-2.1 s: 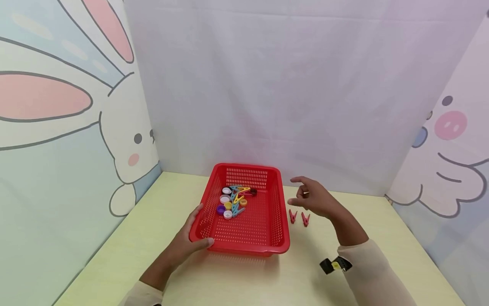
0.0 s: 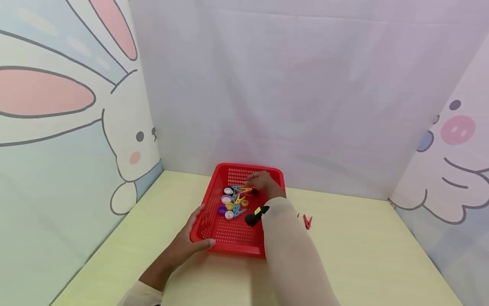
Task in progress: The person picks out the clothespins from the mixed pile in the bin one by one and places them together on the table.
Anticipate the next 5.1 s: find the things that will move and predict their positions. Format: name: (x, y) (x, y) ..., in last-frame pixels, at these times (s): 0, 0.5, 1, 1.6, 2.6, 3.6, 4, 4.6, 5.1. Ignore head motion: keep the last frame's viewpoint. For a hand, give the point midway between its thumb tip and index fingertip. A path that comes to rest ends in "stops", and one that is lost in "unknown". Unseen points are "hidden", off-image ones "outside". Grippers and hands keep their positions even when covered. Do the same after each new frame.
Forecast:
red clothespin: (247, 193) (247, 193) (246, 194) (245, 195) (246, 196) (246, 193) (244, 188) (235, 179) (249, 183)
right hand: (246, 183) (248, 194) (247, 197) (248, 197) (250, 197) (249, 195) (246, 187) (238, 180) (251, 182)

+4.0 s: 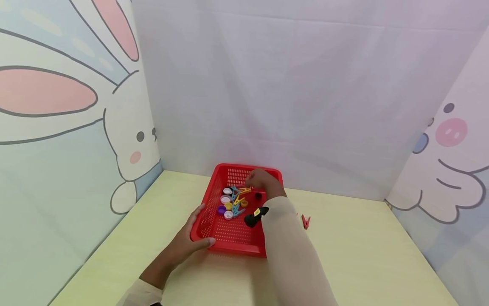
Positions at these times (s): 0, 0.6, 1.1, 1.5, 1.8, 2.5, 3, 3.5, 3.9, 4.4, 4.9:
red clothespin: (243, 188) (235, 179) (249, 182) (268, 187) (281, 191) (313, 210) (321, 220) (321, 224) stops
right hand: (246, 187) (237, 179) (251, 182) (271, 187) (285, 192) (317, 210) (324, 221) (326, 224) (323, 225) stops

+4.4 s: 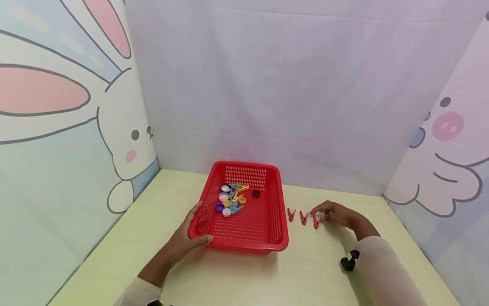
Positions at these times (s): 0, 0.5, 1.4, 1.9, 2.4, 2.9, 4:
right hand: (319, 220) (319, 223) (320, 222) (310, 199) (288, 185) (268, 178) (238, 159)

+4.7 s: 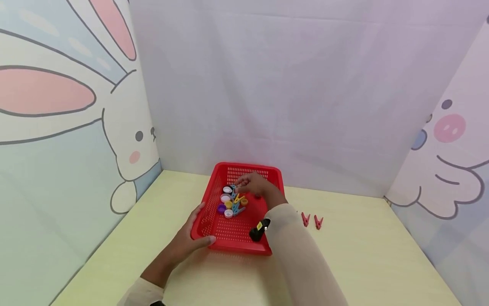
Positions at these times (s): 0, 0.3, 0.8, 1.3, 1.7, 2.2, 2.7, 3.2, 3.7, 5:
right hand: (235, 190) (238, 203) (239, 208) (239, 209) (238, 209) (239, 211) (239, 208) (239, 208) (240, 210) (239, 201)

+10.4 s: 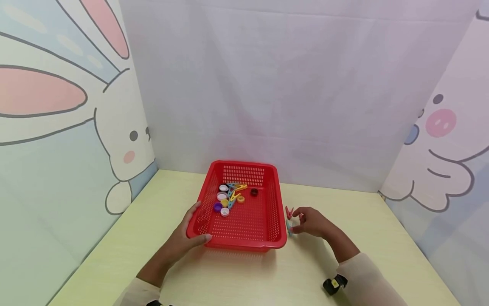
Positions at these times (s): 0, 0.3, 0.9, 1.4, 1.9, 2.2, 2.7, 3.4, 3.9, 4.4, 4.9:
right hand: (293, 228) (293, 232) (292, 233) (292, 233) (293, 233) (294, 230) (295, 216) (277, 185) (252, 157) (242, 154) (232, 176)

